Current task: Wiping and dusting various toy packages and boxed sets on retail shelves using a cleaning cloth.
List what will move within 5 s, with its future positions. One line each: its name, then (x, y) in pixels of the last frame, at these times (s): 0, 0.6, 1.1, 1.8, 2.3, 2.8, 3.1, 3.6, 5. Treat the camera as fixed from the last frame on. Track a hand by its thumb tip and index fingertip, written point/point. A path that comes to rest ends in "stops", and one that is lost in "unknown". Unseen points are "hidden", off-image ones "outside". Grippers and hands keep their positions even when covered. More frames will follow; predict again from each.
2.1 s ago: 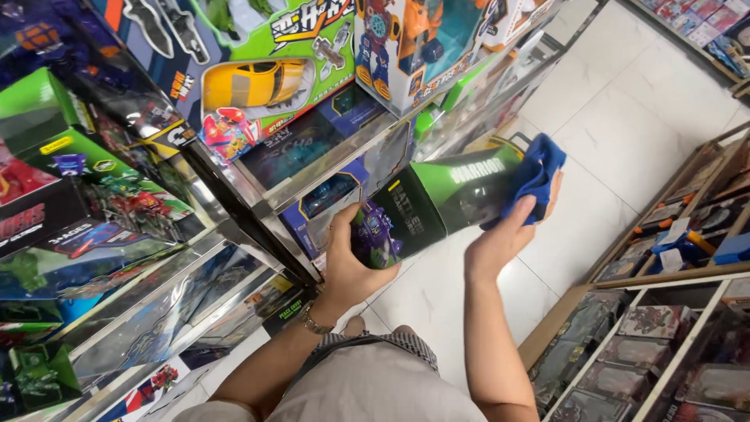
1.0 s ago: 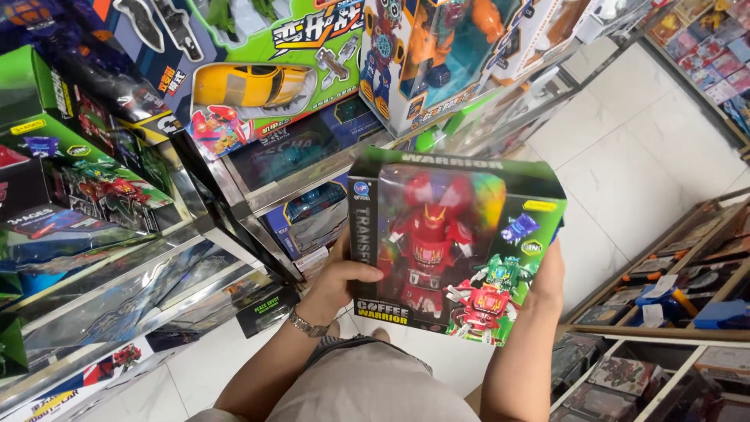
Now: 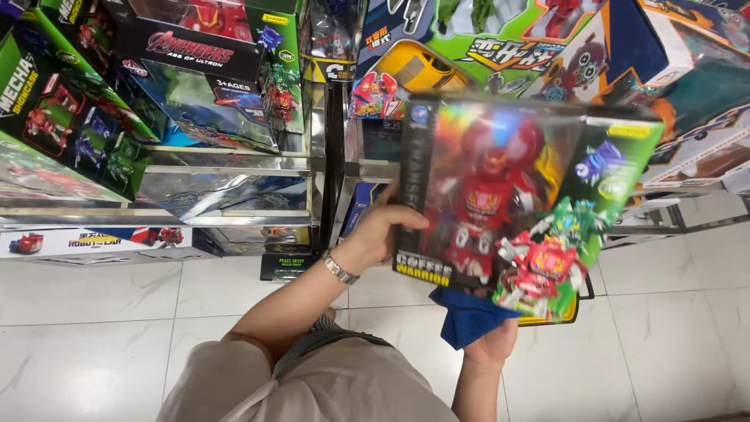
blue cleaning cloth: (471, 316) (450, 274) (468, 300) (457, 296) (488, 257) (436, 172) (460, 174) (398, 205) (513, 253)
green Warrior box with red robot: (516, 202) (466, 40) (570, 43) stops
Avengers Hulk figure box: (205, 91) (205, 91) (205, 91) (356, 67) (411, 169) (392, 192) (405, 178) (407, 150) (270, 69)
left hand: (422, 224)/(428, 176) (406, 111)/(370, 45) (368, 100)/(338, 71) (350, 93)/(318, 56) (372, 190)/(357, 145) (387, 226)/(375, 191) (395, 204)/(374, 182) (384, 176)/(373, 172) (242, 73)/(231, 61)
right hand: (512, 296)/(500, 272) (482, 273)/(463, 255) (498, 300)/(479, 284) (487, 292)/(469, 282) (511, 263)/(495, 248) (422, 203)/(439, 162) (440, 205)/(463, 187) (383, 242)/(394, 215) (538, 273)/(531, 251)

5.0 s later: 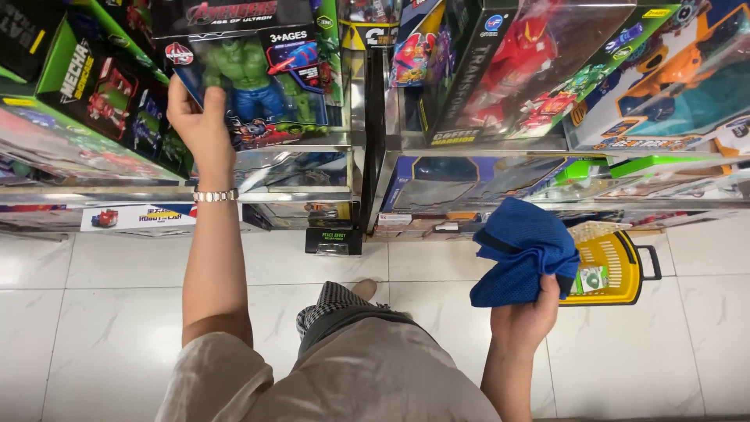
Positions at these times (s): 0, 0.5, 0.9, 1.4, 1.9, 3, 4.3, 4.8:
blue cleaning cloth: (525, 252) (496, 279) (538, 324) (572, 416) (573, 415) (642, 377) (701, 243) outside
Avengers Hulk figure box: (248, 76) (188, 120) (195, 212) hidden hidden hidden hidden hidden
left hand: (219, 85)/(205, 71) (185, 148)/(130, 144) (237, 232)/(147, 260) (463, 325)/(458, 289) (543, 401)/(591, 387) (631, 335)/(615, 347) (681, 215)/(686, 238) outside
right hand: (552, 273)/(544, 249) (521, 292)/(516, 273) (568, 350)/(560, 327) outside/(594, 415) (596, 421)/(584, 399) (681, 398)/(691, 391) (684, 248)/(723, 213) outside

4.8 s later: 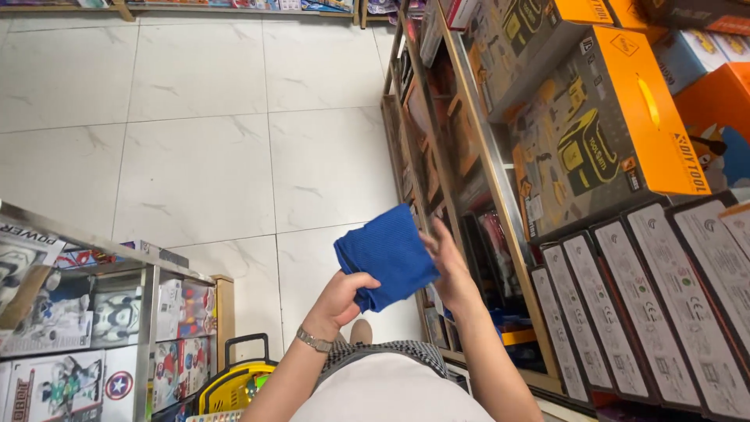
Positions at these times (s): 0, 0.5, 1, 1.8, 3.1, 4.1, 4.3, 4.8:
blue cleaning cloth: (387, 256) (418, 185) outside outside (419, 87) (483, 91) (458, 114) (471, 90)
clear bag of toy donuts: hidden outside outside outside (429, 20) (421, 53) (422, 31) (435, 81)
left hand: (375, 280)/(385, 264) (406, 199)/(416, 177) (353, 104)/(361, 102) (377, 76)/(389, 75) (395, 35)/outside (379, 41)/(374, 22) (384, 36)/(378, 14) (385, 71)/(391, 39)
right hand: (439, 241)/(434, 221) (431, 181)/(425, 176) outside outside (403, 56)/(412, 46) (461, 87)/(471, 83) (447, 110)/(452, 108) (472, 94)/(470, 93)

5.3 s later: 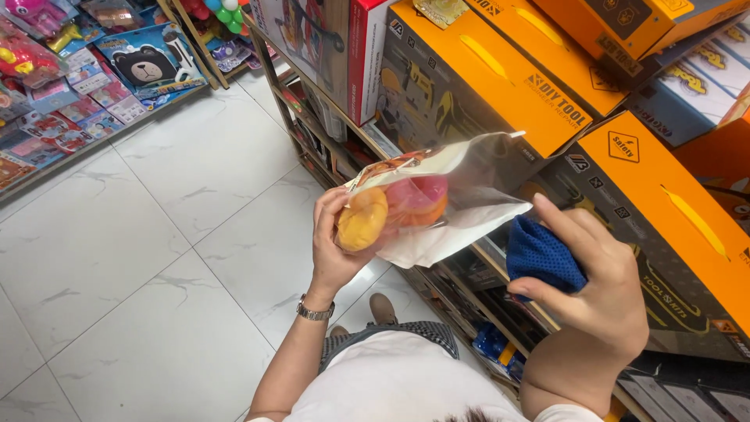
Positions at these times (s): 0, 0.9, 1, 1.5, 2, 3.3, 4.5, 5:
blue cleaning cloth: (541, 258) (501, 234) (506, 233) (558, 258) (580, 299) (379, 276) (243, 198) (232, 192)
clear bag of toy donuts: (422, 205) (420, 195) (421, 191) (436, 169) (606, 46) (467, 166) hidden hidden
left hand: (386, 240)/(352, 197) (387, 242)/(359, 200) (386, 241)/(356, 198) (385, 231)/(362, 178) (542, 113)/(506, 35) (325, 258)/(317, 244) (249, 369)/(250, 377) (243, 394)/(248, 404)
right hand: (514, 285)/(546, 197) (477, 231)/(496, 198) (485, 224)/(505, 192) (565, 248)/(580, 221) (598, 281)/(604, 263) (377, 240)/(362, 234) (240, 170)/(233, 181) (229, 170)/(231, 181)

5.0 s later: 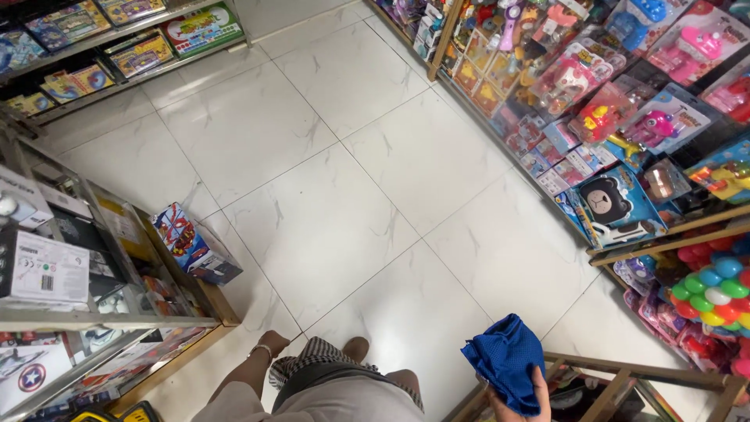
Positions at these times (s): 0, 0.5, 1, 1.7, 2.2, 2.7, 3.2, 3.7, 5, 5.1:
blue cleaning cloth: (506, 359) (494, 342) (537, 307) (580, 233) (611, 201) (622, 211) (637, 186) outside outside (747, 81)
blue fish bubble gun package: hidden hidden hidden hidden outside outside outside (677, 85) stops
left hand: (292, 341)/(283, 349) (321, 313)/(313, 310) (417, 249)/(412, 244) (475, 204)/(468, 203) (600, 107)/(591, 95) (744, 33)/outside (731, 21)/(741, 9) (637, 92)/(643, 83) (637, 98)/(645, 87) (636, 98)/(644, 89)
right hand: (536, 367)/(517, 350) (520, 350)/(512, 341) (566, 318)/(556, 310) (605, 239)/(591, 233) (638, 205)/(623, 200) (645, 215)/(632, 214) (667, 190)/(650, 190) (738, 73)/outside (722, 73)/(743, 53) (721, 86)/(744, 70)

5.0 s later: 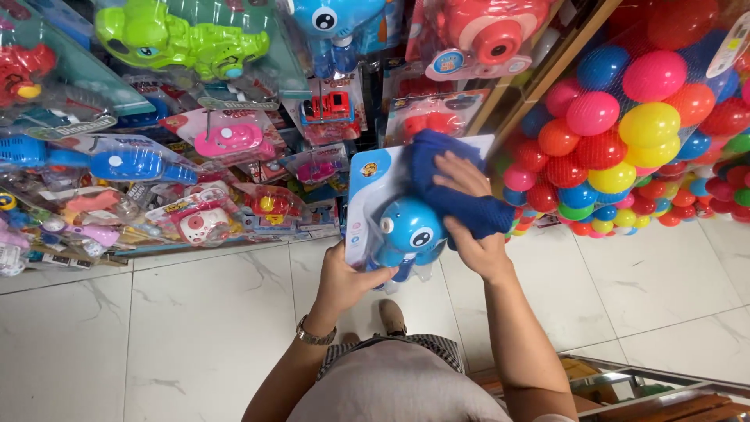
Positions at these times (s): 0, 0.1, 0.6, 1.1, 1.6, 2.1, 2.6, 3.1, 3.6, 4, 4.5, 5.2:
blue cleaning cloth: (459, 182) (470, 190) (412, 254) (397, 273) (503, 225) (450, 261) (458, 263) (456, 262) (454, 261) (456, 260) (473, 273) (471, 267)
blue fish bubble gun package: (410, 217) (407, 211) (366, 171) (342, 162) (371, 170) (340, 121) (311, 30) (329, 8) (310, 18) outside stops
red crab bubble toy package: (486, 23) (486, 23) (486, 23) (486, 23) (486, 23) (486, 23) (486, 23) (486, 23) (486, 23) (486, 23) outside outside
left hand: (393, 268)/(383, 238) (391, 265)/(383, 238) (373, 243)/(362, 224) (361, 239)/(347, 217) (372, 242)/(364, 219) (343, 199)/(326, 167) (309, 117)/(296, 85) (319, 95)/(308, 60) (308, 98)/(267, 68) (443, 108)/(408, 47) (476, 55)/outside (491, 51)/outside
right hand: (442, 216)/(435, 180) (452, 212)/(453, 179) (401, 274)/(405, 250) (407, 291)/(397, 270) (494, 243)/(501, 217) (459, 257)/(457, 244) (469, 257)/(466, 249) (469, 256)/(463, 249) (466, 254)/(458, 248) (468, 253)/(460, 248) (486, 265)/(478, 262) (484, 260)/(476, 256)

